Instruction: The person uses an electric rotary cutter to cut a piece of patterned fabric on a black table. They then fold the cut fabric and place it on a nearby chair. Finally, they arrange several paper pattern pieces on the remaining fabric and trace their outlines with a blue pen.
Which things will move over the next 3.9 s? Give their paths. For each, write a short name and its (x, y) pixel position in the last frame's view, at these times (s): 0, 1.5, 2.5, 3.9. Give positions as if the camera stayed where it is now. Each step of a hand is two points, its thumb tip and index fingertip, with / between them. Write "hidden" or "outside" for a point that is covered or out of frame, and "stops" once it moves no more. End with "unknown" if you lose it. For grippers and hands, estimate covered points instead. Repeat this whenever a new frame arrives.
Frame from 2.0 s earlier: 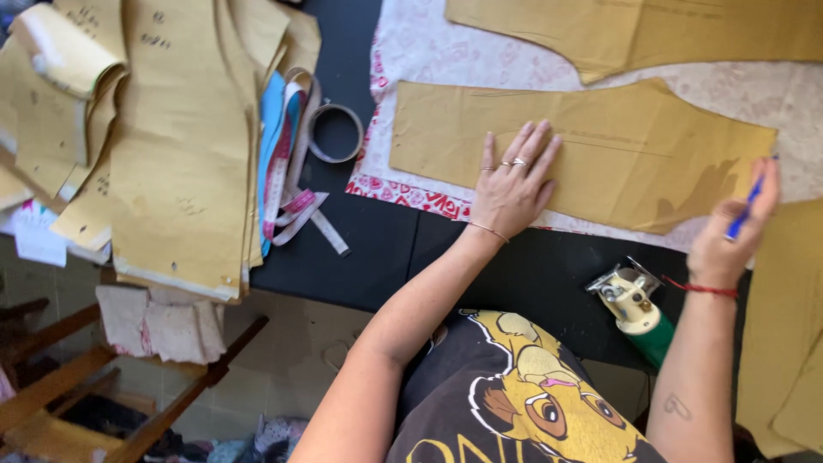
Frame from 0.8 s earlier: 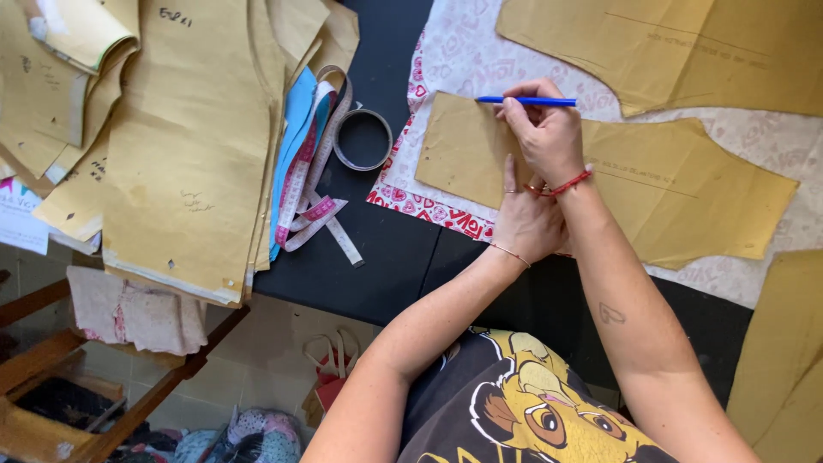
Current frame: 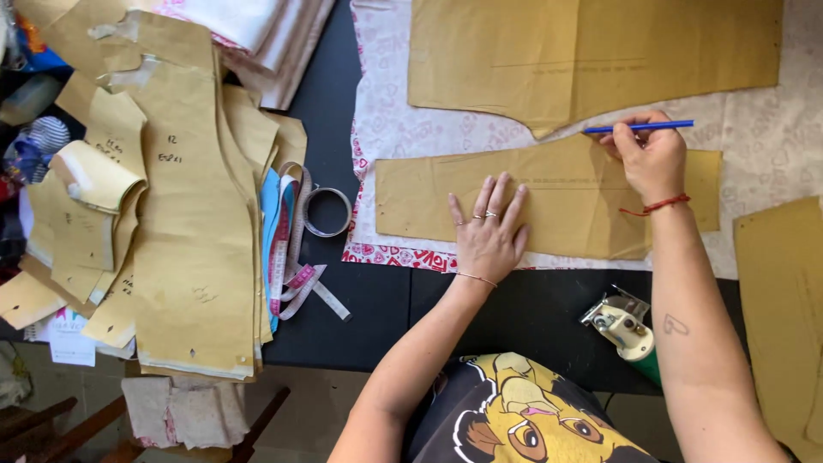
blue pen: (639, 126) hidden (437, 227) (412, 226)
left hand: (527, 225)/(525, 186) (408, 218)/(410, 213) (376, 220)/(398, 218) (374, 220)/(389, 214)

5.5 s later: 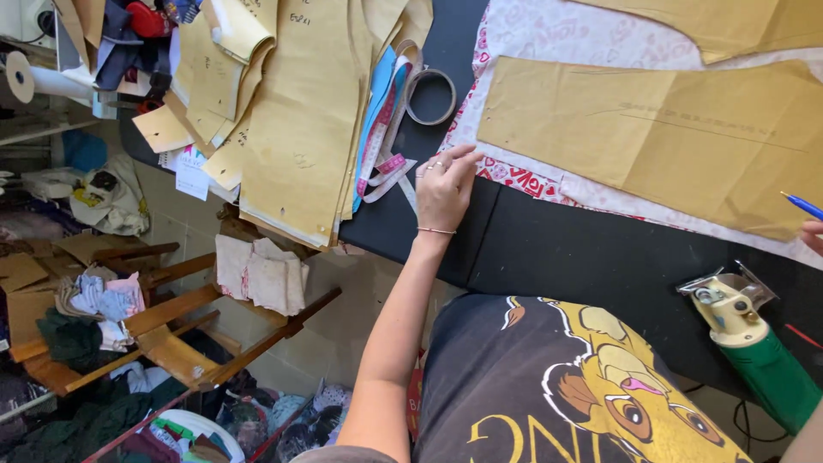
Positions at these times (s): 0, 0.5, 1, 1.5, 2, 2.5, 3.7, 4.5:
blue pen: hidden (733, 200) (756, 227) outside outside outside outside outside
pink and white measuring tape: (387, 162) (394, 157) (398, 145) (518, 158) (642, 173) (681, 167) (714, 165) (735, 167)
left hand: (470, 165)/(481, 152) (373, 148)/(360, 131) (439, 204)/(431, 191) (793, 222)/(788, 197) outside outside outside outside

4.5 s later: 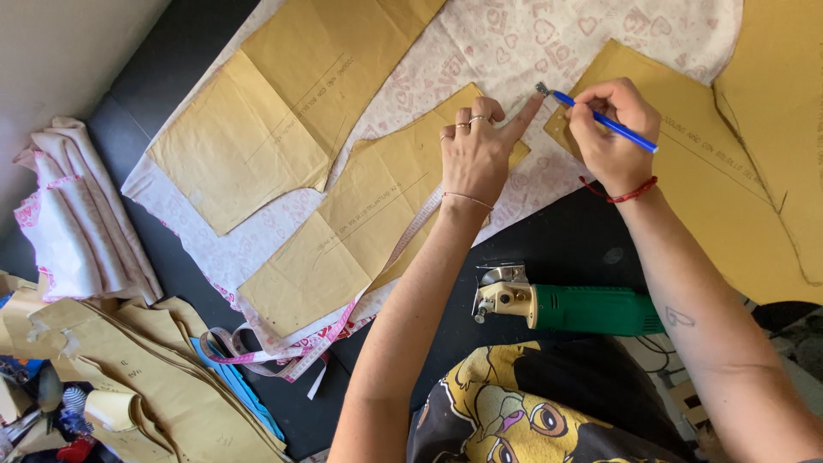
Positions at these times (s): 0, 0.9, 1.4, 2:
blue pen: (604, 121) (620, 219) (656, 123) (562, 90)
narrow brown paper pattern piece: (378, 212) (389, 209) (414, 191) (409, 191)
wide brown paper pattern piece: (705, 174) (715, 197) (733, 209) (733, 209)
left hand: (480, 141)/(536, 100) (532, 157)/(490, 97) (566, 132)/(522, 67) (566, 128)/(521, 66)
right hand: (583, 104)/(582, 101) (596, 206)/(590, 185) (634, 97)/(630, 87) (556, 87)/(544, 75)

